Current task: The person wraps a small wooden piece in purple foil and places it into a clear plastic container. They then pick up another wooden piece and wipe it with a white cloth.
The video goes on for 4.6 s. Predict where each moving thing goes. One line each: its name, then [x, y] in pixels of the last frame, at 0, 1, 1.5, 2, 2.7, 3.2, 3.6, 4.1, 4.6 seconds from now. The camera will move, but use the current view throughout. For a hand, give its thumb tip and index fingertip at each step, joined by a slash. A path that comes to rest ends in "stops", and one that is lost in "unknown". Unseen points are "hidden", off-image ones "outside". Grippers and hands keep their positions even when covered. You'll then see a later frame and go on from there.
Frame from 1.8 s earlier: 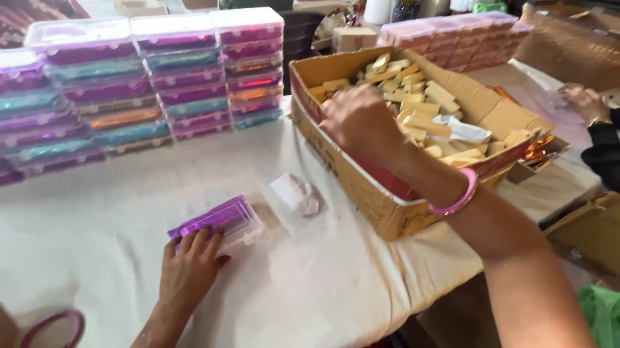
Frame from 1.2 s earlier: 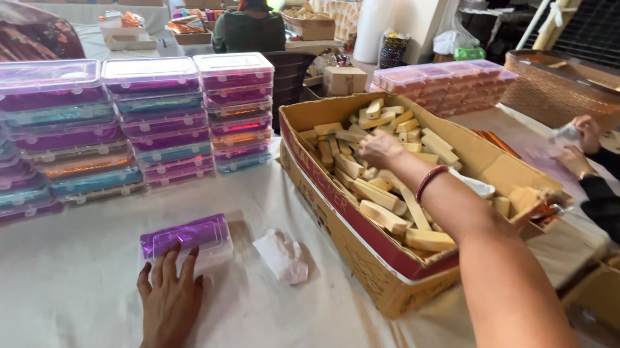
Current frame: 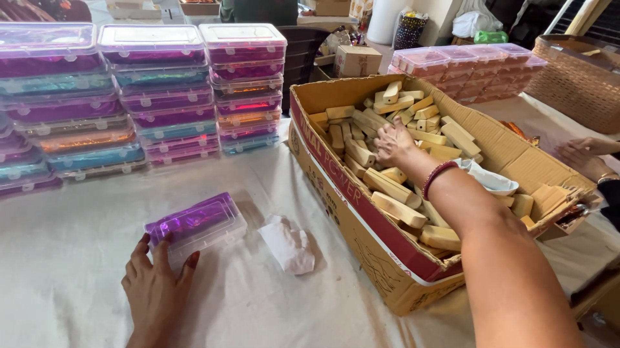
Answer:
white cloth: [288, 245] [288, 245] [288, 245] [288, 245] [256, 236] [148, 291] [138, 329] [182, 303] [176, 292]
small wooden block: hidden hidden hidden [243, 199] [151, 265] [200, 287] [186, 266] [182, 271] [194, 283]
small wooden block: hidden hidden hidden [208, 252] outside stops
left hand: [196, 258]/[165, 240] [197, 256]/[166, 236] [194, 253]/[167, 231] [176, 270]/[175, 264] [133, 263]/[145, 249] [177, 259]/[195, 239] [131, 278]/[180, 247] [134, 272]/[176, 244] [156, 266]/[195, 246]
right hand: [376, 155]/[388, 147] [408, 138]/[411, 120] [382, 189]/[373, 173] [228, 228]/[236, 214] [261, 241]/[262, 218] [194, 315]/[180, 277] outside/[163, 300] [219, 280]/[203, 278] [199, 304]/[187, 279]

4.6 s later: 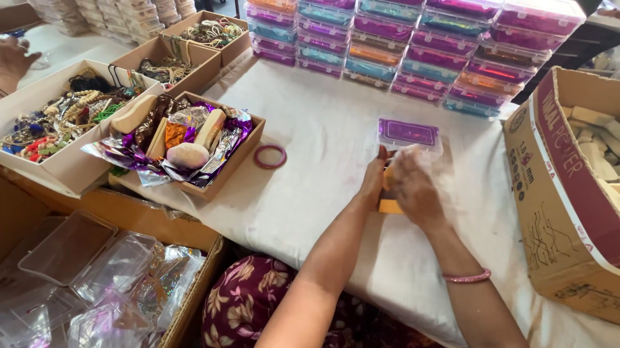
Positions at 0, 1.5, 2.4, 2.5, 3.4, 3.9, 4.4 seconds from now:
white cloth: [407, 155] [420, 151] [426, 138] [425, 147] [384, 152] [403, 150] [420, 158]
small wooden block: [389, 174] [394, 176] [399, 176] [405, 176] [392, 152] [387, 161] [393, 165]
left hand: [380, 145]/[401, 152] [382, 145]/[409, 150] [398, 163]/[408, 158] [411, 168]/[414, 162] [380, 151]/[390, 149] [386, 152]/[392, 143] [388, 151]/[395, 150]
right hand: [396, 183]/[399, 162] [405, 176]/[409, 157] [416, 173]/[415, 153] [424, 169]/[428, 148] [392, 185]/[388, 169] [399, 181]/[397, 167] [418, 171]/[417, 158]

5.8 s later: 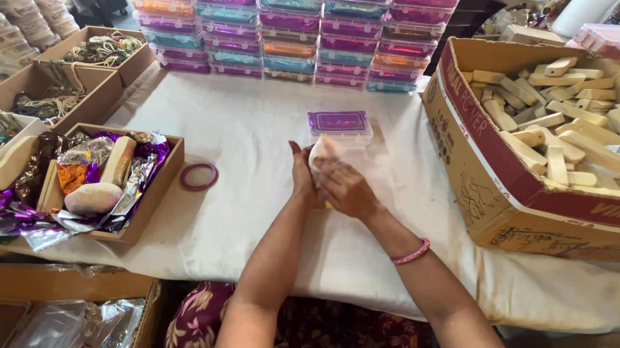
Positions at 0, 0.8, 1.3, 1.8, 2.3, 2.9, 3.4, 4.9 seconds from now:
white cloth: [322, 152] [345, 138] [350, 135] [335, 135] [330, 135] [340, 143] [330, 162] [343, 130]
small wooden block: [327, 157] [332, 173] [334, 169] [320, 177] [325, 163] [330, 146] [318, 159] [299, 169]
small wooden block: [328, 204] [328, 204] [328, 204] [328, 204] [328, 204] [328, 204] [328, 204] [334, 141]
left hand: [288, 142]/[324, 144] [308, 143]/[340, 154] [315, 141]/[342, 152] [301, 142]/[331, 143] [314, 151]/[324, 144] [322, 151]/[334, 145] [313, 144]/[319, 132] [334, 147]/[330, 128]
right hand: [320, 183]/[316, 167] [340, 160]/[342, 140] [343, 160]/[344, 138] [325, 173]/[319, 153] [320, 181]/[318, 159] [323, 178]/[324, 156] [329, 173]/[329, 155] [340, 158]/[340, 136]

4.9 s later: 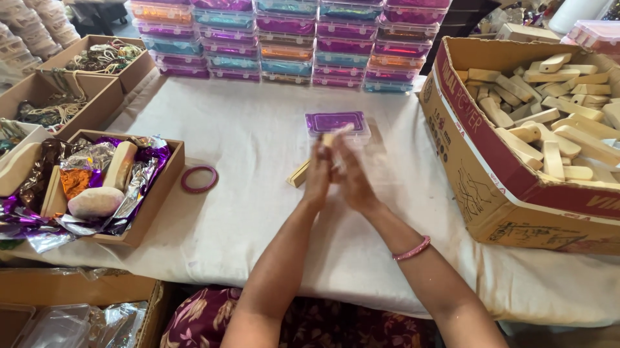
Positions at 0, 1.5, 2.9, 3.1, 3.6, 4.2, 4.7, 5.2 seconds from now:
white cloth: [342, 132] hidden hidden hidden [355, 145] [355, 150] [354, 154] [349, 166]
small wooden block: [328, 147] hidden [334, 180] [335, 178] [336, 170] [332, 172] [336, 178] [333, 177]
left hand: [333, 150]/[329, 130] [307, 147]/[333, 145] [323, 148]/[346, 154] [315, 147]/[343, 150] [325, 147]/[349, 152] [317, 145]/[347, 151] [322, 148]/[351, 156] [314, 147]/[348, 155]
right hand: [339, 160]/[339, 138] [317, 180]/[316, 151] [346, 159]/[351, 131] [325, 173]/[328, 142] [349, 157]/[360, 126] [341, 161]/[351, 130] [355, 153]/[357, 132] [351, 153]/[360, 125]

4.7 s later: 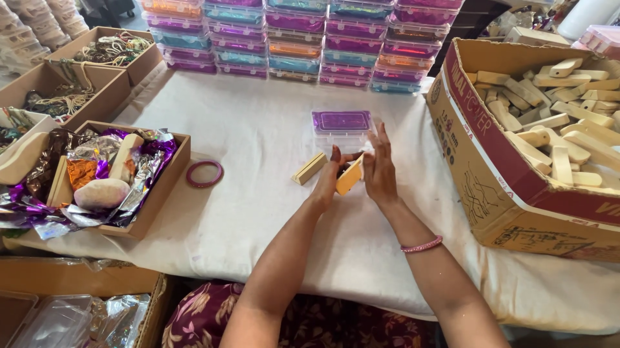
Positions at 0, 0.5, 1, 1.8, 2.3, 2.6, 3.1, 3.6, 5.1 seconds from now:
white cloth: [366, 153] [360, 165] [364, 160] [370, 153] [372, 153] [373, 153] [375, 153] [360, 149] [367, 157]
left hand: [334, 145]/[362, 154] [326, 144]/[358, 154] [325, 149]/[349, 156] [341, 149]/[358, 157] [337, 147]/[357, 158] [340, 151]/[347, 153] [355, 160]/[359, 161] [344, 162]/[354, 160] [349, 161]/[351, 152]
right hand: [367, 152]/[370, 130] [362, 151]/[373, 123] [350, 163]/[350, 148] [369, 147]/[370, 136] [364, 149]/[364, 135] [348, 164]/[349, 143] [378, 147]/[376, 135] [352, 161]/[351, 143] [370, 152]/[368, 143]

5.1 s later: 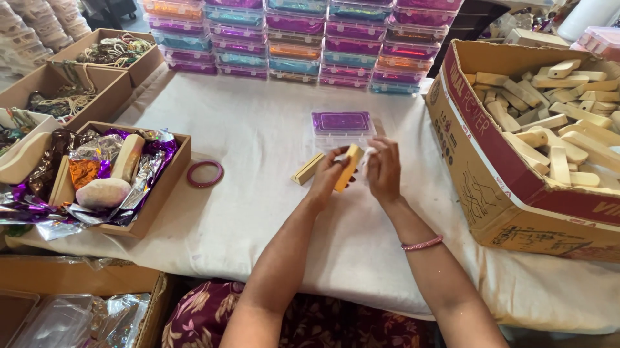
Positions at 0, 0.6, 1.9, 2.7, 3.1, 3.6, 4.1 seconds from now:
white cloth: [369, 157] [362, 171] [362, 185] [339, 190] [343, 189] [331, 185] [374, 160]
small wooden block: [308, 169] [308, 169] [348, 180] [331, 152] [332, 154] stops
small wooden block: [348, 167] [349, 188] [341, 192] stops
left hand: [351, 160]/[354, 151] [359, 176]/[351, 168] [355, 159]/[363, 161] [321, 143]/[335, 137] [348, 158]/[360, 158] [330, 153]/[351, 148] [321, 153]/[331, 141]
right hand: [373, 152]/[371, 142] [359, 154]/[361, 157] [364, 151]/[376, 128] [329, 185]/[329, 166] [349, 164]/[349, 139] [328, 182]/[332, 149] [379, 150]/[380, 137]

